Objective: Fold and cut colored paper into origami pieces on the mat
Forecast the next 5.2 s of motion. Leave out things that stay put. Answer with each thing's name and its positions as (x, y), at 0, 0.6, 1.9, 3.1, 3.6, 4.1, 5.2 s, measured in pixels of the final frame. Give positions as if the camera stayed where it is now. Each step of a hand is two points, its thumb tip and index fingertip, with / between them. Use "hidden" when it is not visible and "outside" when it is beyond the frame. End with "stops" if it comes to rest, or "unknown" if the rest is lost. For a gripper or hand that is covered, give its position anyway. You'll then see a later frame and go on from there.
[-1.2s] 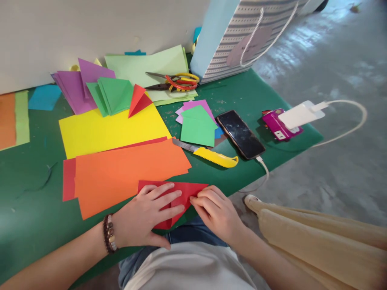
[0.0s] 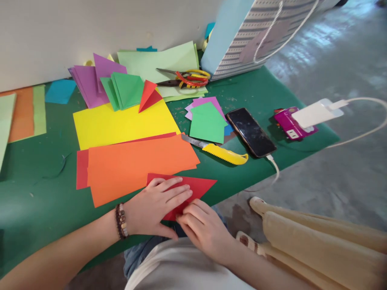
red folded paper sheet: (184, 192) (183, 191) (184, 187) (185, 189) (183, 190) (184, 190) (190, 206)
left hand: (183, 237)/(193, 195) (184, 239)/(190, 194) (184, 211)/(188, 194) (177, 205)/(190, 194) (182, 211)/(190, 193) (182, 211)/(191, 194) (185, 230)/(191, 222)
right hand: (181, 220)/(179, 227) (213, 182)/(208, 178) (218, 173)/(215, 177) (180, 222)/(182, 229) (214, 181)/(211, 187) (219, 174)/(218, 182) (214, 215)/(203, 209)

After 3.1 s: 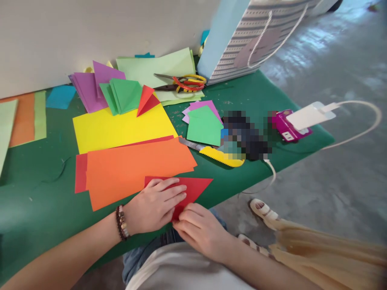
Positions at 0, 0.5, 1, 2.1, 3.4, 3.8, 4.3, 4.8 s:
red folded paper sheet: (183, 193) (181, 193) (182, 193) (188, 209) (184, 186) (183, 186) (184, 187) (184, 190)
left hand: (175, 209)/(188, 197) (180, 215)/(188, 197) (180, 215)/(189, 198) (182, 233)/(189, 226) (172, 200)/(185, 197) (176, 203)/(180, 198) (174, 205)/(180, 199) (170, 201)/(177, 201)
right hand: (179, 226)/(180, 233) (212, 184)/(208, 190) (216, 177)/(215, 185) (212, 218)/(201, 212) (200, 191)/(196, 171) (199, 194)/(191, 182) (199, 194)/(191, 183) (199, 201)/(195, 177)

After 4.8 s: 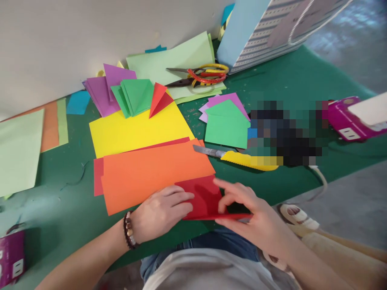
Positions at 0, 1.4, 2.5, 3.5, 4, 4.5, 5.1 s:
left hand: (186, 210)/(193, 210) (191, 215)/(188, 220) (191, 210)/(189, 216) (190, 212)/(200, 209) (188, 212)/(199, 205) (189, 209)/(204, 193) (188, 208)/(206, 193)
right hand: (219, 211)/(214, 185) (206, 205)/(219, 197) (206, 206)/(215, 193) (206, 204)/(214, 192) (224, 202)/(220, 186) (225, 198)/(219, 183) (226, 192)/(218, 179)

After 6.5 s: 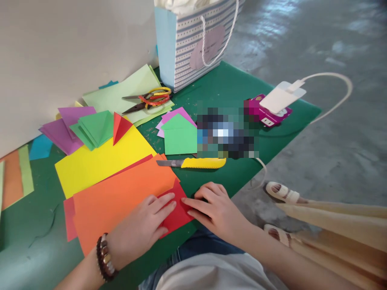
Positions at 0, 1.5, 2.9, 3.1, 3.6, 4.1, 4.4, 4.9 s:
left hand: (166, 225)/(180, 205) (164, 223)/(178, 211) (164, 229)/(178, 211) (164, 228)/(178, 211) (167, 239)/(176, 209) (165, 234)/(179, 209) (163, 237)/(179, 209) (167, 236)/(177, 209)
right hand: (191, 208)/(183, 201) (178, 242)/(165, 239) (168, 237)/(172, 244) (162, 241)/(166, 248) (177, 236)/(180, 244) (173, 236)/(173, 240) (192, 233)/(190, 234) (169, 233)/(172, 241)

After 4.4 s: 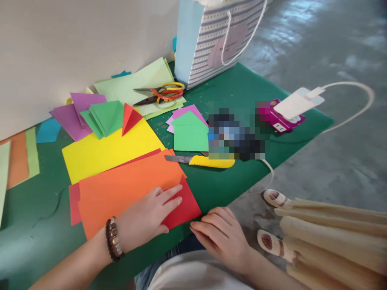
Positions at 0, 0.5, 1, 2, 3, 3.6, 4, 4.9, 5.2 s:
right hand: (196, 227)/(194, 227) (173, 225)/(175, 233) (183, 223)/(184, 232) (188, 221)/(189, 231) (182, 227)/(181, 235) (166, 241)/(166, 247) (173, 228)/(173, 236) (202, 215)/(201, 224) (197, 217)/(196, 227)

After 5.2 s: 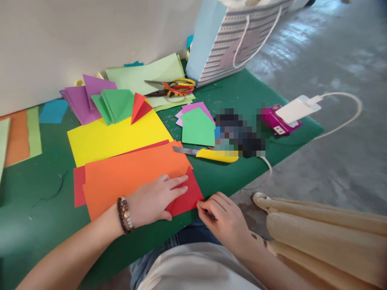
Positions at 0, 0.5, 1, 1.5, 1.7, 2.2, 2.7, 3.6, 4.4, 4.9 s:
red folded paper sheet: (184, 194) (188, 192) (185, 195) (186, 193) (182, 194) (194, 181) (194, 178) (179, 171) (182, 179) (190, 176)
yellow utility knife: (207, 154) (207, 154) (207, 154) (207, 154) (207, 154) (207, 154) (207, 154) (207, 154) (207, 153) (208, 213)
left hand: (171, 217)/(189, 190) (174, 200)/(188, 192) (173, 213)/(187, 189) (174, 212)/(189, 192) (176, 216)/(194, 210) (186, 167)/(187, 164) (180, 162)/(181, 158) (183, 166)/(181, 162) (175, 219)/(177, 217) (174, 178)/(183, 168)
right hand: (202, 204)/(201, 212) (169, 221)/(169, 228) (209, 200)/(210, 209) (201, 202)/(203, 188) (199, 201)/(201, 190) (218, 184)/(221, 191) (221, 180)/(217, 185) (231, 175)/(215, 169) (220, 160)/(218, 150) (224, 196)/(223, 198)

